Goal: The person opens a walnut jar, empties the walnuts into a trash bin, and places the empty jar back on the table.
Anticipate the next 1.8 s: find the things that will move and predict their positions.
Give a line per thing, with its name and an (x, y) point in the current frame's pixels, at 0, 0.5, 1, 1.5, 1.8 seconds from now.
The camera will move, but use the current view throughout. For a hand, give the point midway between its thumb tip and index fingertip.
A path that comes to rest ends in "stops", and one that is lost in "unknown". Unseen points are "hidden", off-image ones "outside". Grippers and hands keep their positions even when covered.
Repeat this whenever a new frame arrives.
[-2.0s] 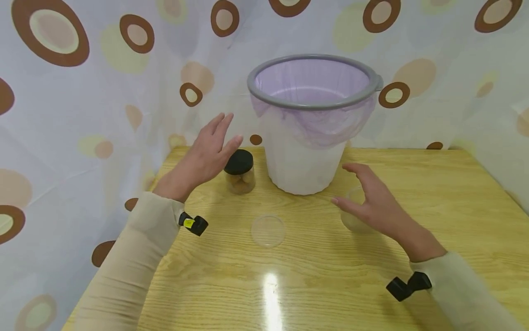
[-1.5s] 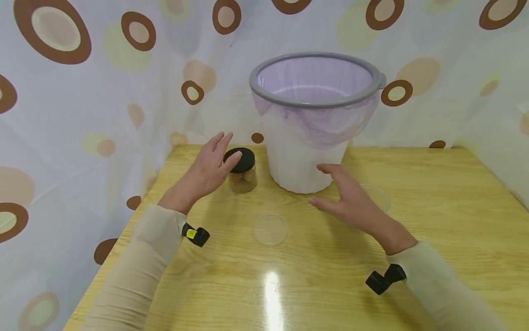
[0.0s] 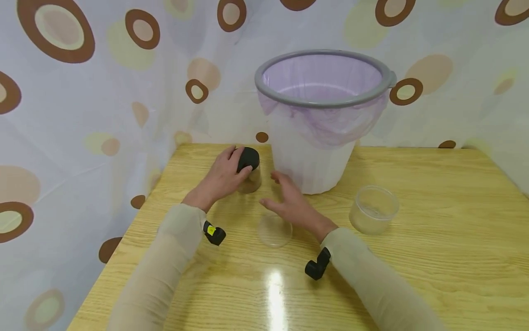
right hand: (272, 184) (265, 179) (254, 172) (247, 173) (249, 173)

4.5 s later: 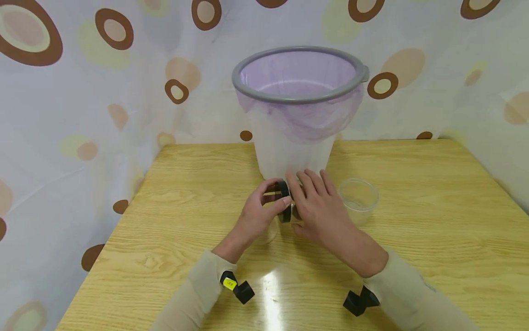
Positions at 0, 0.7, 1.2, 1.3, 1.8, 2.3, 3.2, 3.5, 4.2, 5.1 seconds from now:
clear plastic walnut jar: (297, 206) (303, 212) (301, 215) (300, 216) (298, 217) (300, 215) stops
black jar lid: (283, 200) (291, 207) (290, 205) (288, 205) (287, 199) (289, 214) (291, 202) (292, 204) (291, 205) (290, 208)
left hand: (292, 188) (298, 193) (299, 193) (298, 193) (297, 190) (293, 189) (299, 192) (300, 195) (299, 202) (299, 201)
right hand: (297, 198) (305, 204) (305, 203) (305, 204) (302, 206) (303, 196) (304, 202) (302, 203) (301, 206) (301, 210)

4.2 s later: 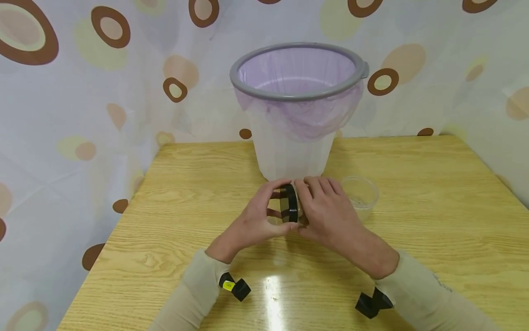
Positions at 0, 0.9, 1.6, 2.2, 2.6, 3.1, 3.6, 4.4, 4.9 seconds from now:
black jar lid: (290, 204) (290, 207) (287, 210) (287, 209) (284, 210) (281, 211) (277, 210) (274, 201) (276, 206)
left hand: (299, 201) (298, 200) (296, 197) (296, 203) (295, 202) (292, 201) (286, 199) stops

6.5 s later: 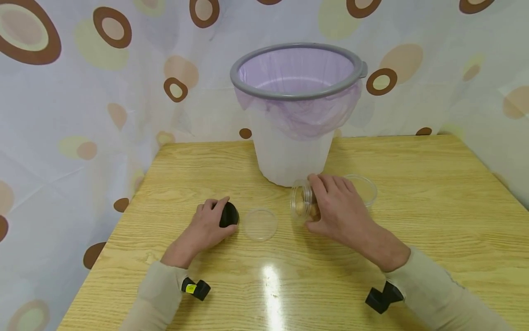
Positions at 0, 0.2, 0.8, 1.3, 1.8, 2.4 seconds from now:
clear plastic walnut jar: (308, 202) (308, 200) (312, 192) (318, 181) (333, 173) (346, 165)
left hand: (240, 208) (240, 212) (242, 214) (243, 214) (250, 184) (253, 145)
right hand: (314, 198) (314, 197) (320, 188) (326, 179) (339, 172) (353, 164)

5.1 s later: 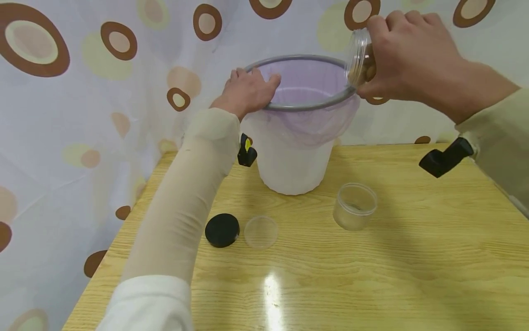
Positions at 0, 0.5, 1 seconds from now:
clear plastic walnut jar: (364, 61) (334, 54) (319, 64)
right hand: (374, 65) (343, 59) (331, 67)

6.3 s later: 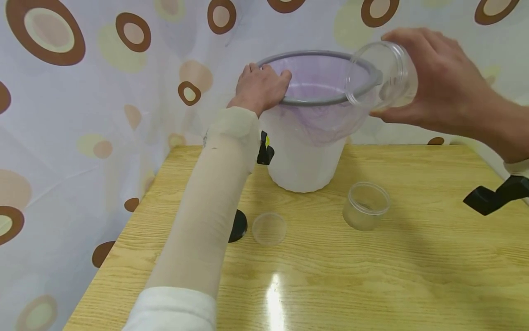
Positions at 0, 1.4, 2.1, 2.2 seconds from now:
clear plastic walnut jar: (382, 77) (347, 165) (331, 195) (331, 198)
right hand: (383, 87) (345, 167) (330, 195) (330, 198)

